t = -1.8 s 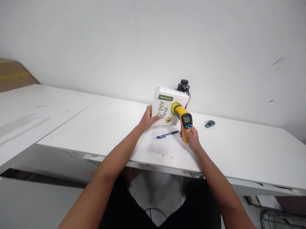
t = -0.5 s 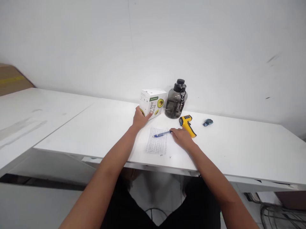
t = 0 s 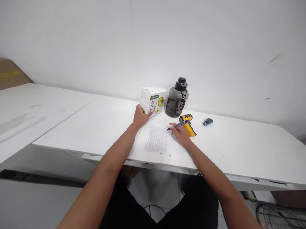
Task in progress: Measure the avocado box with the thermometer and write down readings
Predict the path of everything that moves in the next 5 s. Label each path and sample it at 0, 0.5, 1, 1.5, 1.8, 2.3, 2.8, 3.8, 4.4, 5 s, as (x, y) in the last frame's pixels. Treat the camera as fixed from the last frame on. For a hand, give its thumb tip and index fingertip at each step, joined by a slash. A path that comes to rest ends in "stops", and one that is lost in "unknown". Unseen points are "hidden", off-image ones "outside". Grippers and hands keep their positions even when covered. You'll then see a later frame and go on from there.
blue pen: (177, 125) (180, 127) (179, 127) (180, 127) (180, 128) (181, 126) (181, 127) (178, 129) (175, 133) (175, 133)

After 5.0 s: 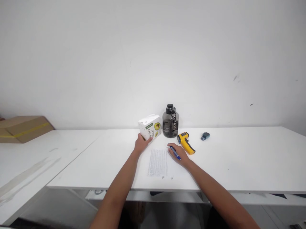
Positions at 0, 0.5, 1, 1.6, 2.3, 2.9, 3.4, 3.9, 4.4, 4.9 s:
white avocado Super Meal box: (150, 128) (150, 128) (150, 127) (150, 128) (150, 128) (151, 128) (151, 128) (147, 125) (160, 128) (161, 129)
yellow infrared thermometer: (185, 142) (185, 142) (185, 142) (185, 142) (185, 142) (185, 142) (185, 140) (187, 133) (173, 139) (173, 138)
blue pen: (175, 153) (175, 153) (174, 153) (164, 152) (167, 155) (155, 163) stops
left hand: (152, 138)/(144, 135) (152, 138)/(144, 135) (152, 138)/(144, 135) (153, 138)/(144, 135) (153, 138)/(144, 135) (153, 138)/(145, 135) (153, 137)/(144, 134) (144, 130)/(141, 131) (154, 135)/(150, 131) (156, 136)/(151, 131)
right hand: (169, 149)/(167, 146) (169, 149)/(167, 146) (170, 149)/(168, 145) (170, 151)/(166, 146) (173, 151)/(168, 148) (175, 148)/(169, 145) (182, 145)/(188, 140) (184, 135)/(186, 135) (177, 146)/(178, 146) (176, 147)/(175, 145)

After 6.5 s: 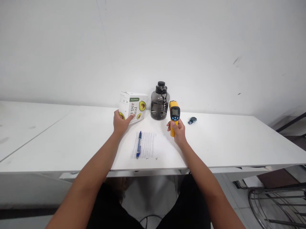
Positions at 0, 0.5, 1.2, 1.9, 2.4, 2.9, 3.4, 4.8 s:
yellow infrared thermometer: (174, 115) (175, 115) (174, 116) (172, 119) (170, 123) (170, 123) stops
blue pen: (139, 144) (139, 144) (139, 144) (139, 144) (139, 144) (139, 144) (139, 144) (163, 133)
left hand: (134, 115)/(122, 111) (132, 114)/(121, 112) (132, 114)/(121, 112) (135, 116)/(124, 112) (137, 119)/(126, 115) stops
right hand: (171, 121)/(172, 121) (174, 119)/(171, 121) (172, 120)/(170, 121) (167, 122)/(174, 118) (167, 127)/(171, 122) (168, 128)/(172, 123) (145, 149)/(141, 138) (154, 130)/(156, 134)

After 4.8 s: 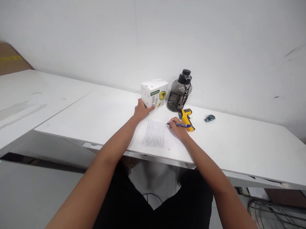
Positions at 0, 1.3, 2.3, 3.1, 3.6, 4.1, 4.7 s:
white avocado Super Meal box: (154, 95) (155, 95) (155, 94) (155, 95) (154, 95) (151, 94) (163, 96)
yellow infrared thermometer: (186, 119) (186, 119) (186, 119) (186, 119) (186, 119) (185, 116) (188, 112)
blue pen: (179, 125) (176, 124) (174, 124) (182, 127) (168, 122) stops
left hand: (155, 107)/(145, 102) (155, 107)/(145, 101) (155, 107)/(145, 102) (155, 107)/(145, 102) (155, 107)/(145, 101) (153, 102)/(138, 93) (155, 99)/(145, 86)
right hand: (169, 120)/(171, 124) (169, 122)/(173, 128) (170, 121)/(173, 127) (175, 118)/(175, 118) (178, 120)/(177, 112) (180, 120)/(185, 119) (183, 120)/(182, 123)

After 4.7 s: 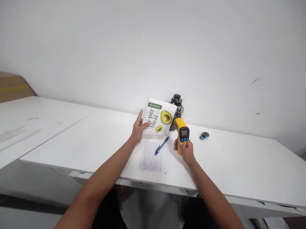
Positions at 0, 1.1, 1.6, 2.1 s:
white avocado Super Meal box: (159, 117) (162, 124) (162, 124) (156, 114)
yellow infrared thermometer: (182, 132) (163, 148) (162, 148) (168, 141)
left hand: (150, 121)/(142, 109) (156, 134)/(156, 117) (155, 134)/(155, 116) (148, 122)/(138, 108)
right hand: (178, 140)/(178, 142) (167, 156)/(164, 144) (167, 157)/(165, 143) (169, 150)/(170, 137)

